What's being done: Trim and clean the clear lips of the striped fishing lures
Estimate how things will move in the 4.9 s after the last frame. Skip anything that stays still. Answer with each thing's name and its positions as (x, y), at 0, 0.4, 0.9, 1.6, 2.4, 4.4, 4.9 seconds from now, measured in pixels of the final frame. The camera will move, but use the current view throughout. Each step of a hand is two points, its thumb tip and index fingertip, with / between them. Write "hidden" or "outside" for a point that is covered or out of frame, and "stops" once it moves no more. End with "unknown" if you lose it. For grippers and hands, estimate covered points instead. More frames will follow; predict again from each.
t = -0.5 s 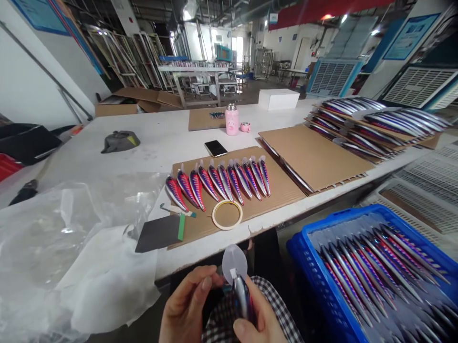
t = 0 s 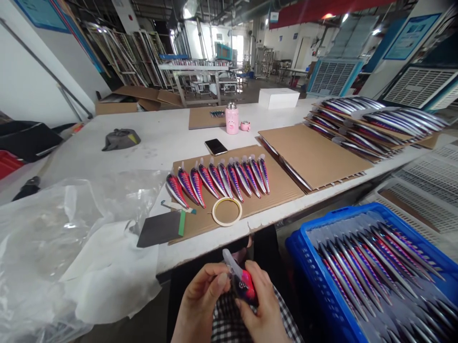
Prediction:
striped fishing lure with clear lip: (242, 282) (240, 294) (243, 294) (242, 298) (246, 295) (216, 280) (156, 282)
left hand: (224, 275)/(227, 276) (229, 290)/(235, 290) (223, 280)/(223, 280) (208, 297)/(227, 277) (211, 282)/(232, 262) unknown
right hand: (245, 301)/(245, 267) (230, 317)/(233, 273) (237, 318)/(239, 273) (243, 335)/(227, 298) (248, 328)/(233, 303) (223, 319)/(230, 265) (229, 292)/(219, 276)

